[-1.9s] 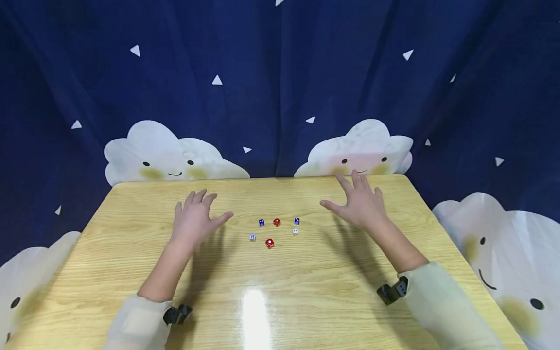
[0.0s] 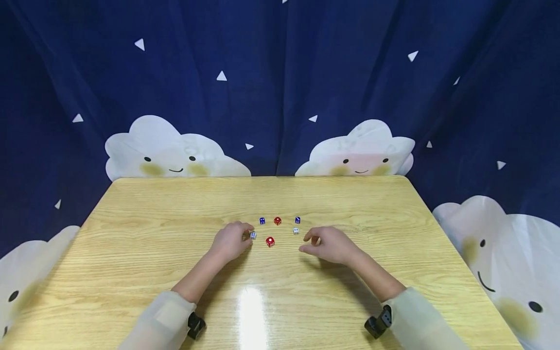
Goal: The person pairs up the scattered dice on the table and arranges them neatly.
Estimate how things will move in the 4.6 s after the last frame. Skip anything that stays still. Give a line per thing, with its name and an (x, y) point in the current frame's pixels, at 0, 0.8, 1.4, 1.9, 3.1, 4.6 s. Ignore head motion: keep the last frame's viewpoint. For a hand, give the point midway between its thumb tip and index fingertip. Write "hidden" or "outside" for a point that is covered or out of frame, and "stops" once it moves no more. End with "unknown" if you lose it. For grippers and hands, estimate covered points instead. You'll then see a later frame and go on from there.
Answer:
white die: (254, 235) (254, 239) (258, 248) (266, 255) (277, 263) (276, 262)
left hand: (255, 236) (257, 241) (261, 251) (268, 257) (280, 265) (278, 265)
right hand: (304, 245) (297, 251) (294, 253) (290, 255) (283, 263) (300, 237)

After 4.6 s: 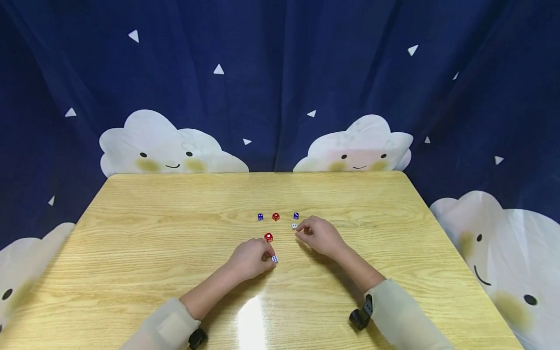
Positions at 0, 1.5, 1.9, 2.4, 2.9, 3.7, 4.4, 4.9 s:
white die: (294, 227) (296, 228) (297, 231) (296, 235) (294, 242) (288, 252) (283, 257) (281, 258)
right hand: (298, 234) (299, 229) (301, 232) (299, 237) (297, 243) (292, 253) (286, 258) (285, 260)

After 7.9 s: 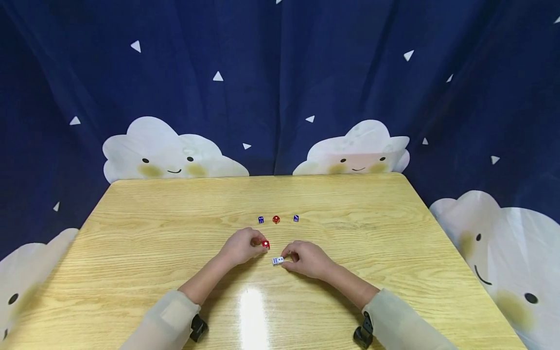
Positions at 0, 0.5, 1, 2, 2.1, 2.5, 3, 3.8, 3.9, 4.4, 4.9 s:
right hand: (284, 263) (284, 262) (284, 262) (286, 234) (285, 231) (283, 225) (279, 220) (279, 219) (278, 220) (280, 223) (283, 227)

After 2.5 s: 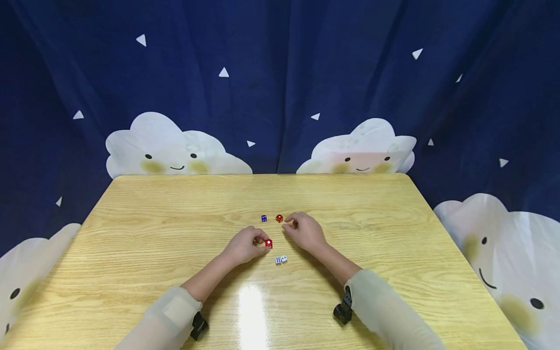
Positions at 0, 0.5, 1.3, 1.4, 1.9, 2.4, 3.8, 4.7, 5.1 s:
red die: (279, 218) (279, 218) (279, 218) (279, 218) (282, 220) (284, 225) (282, 240) (280, 243) (278, 243)
right hand: (286, 224) (282, 219) (282, 218) (282, 219) (284, 222) (286, 226) (284, 244) (281, 245) (279, 246)

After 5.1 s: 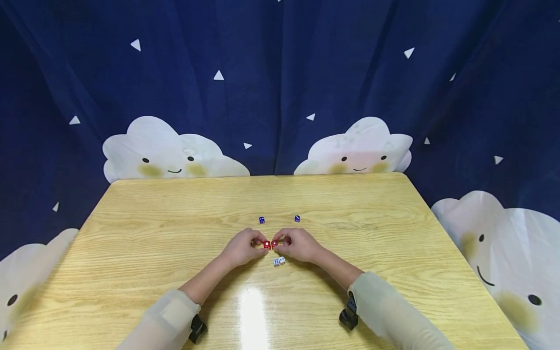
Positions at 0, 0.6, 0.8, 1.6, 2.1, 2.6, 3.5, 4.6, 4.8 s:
left hand: (270, 249) (270, 249) (270, 249) (261, 231) (261, 222) (263, 219) (265, 221) (265, 229) (265, 230)

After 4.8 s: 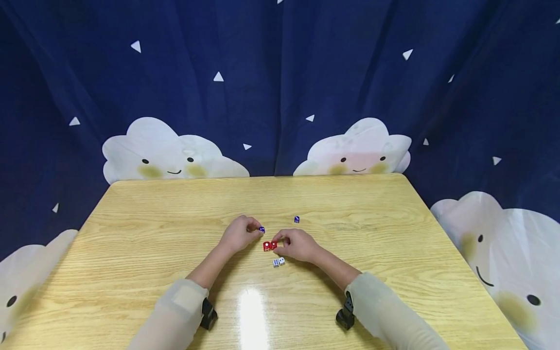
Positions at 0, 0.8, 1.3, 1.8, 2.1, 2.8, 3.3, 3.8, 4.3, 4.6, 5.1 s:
right hand: (276, 248) (276, 247) (276, 248) (281, 245) (287, 240) (303, 225) (301, 222) (300, 220) (300, 222) stops

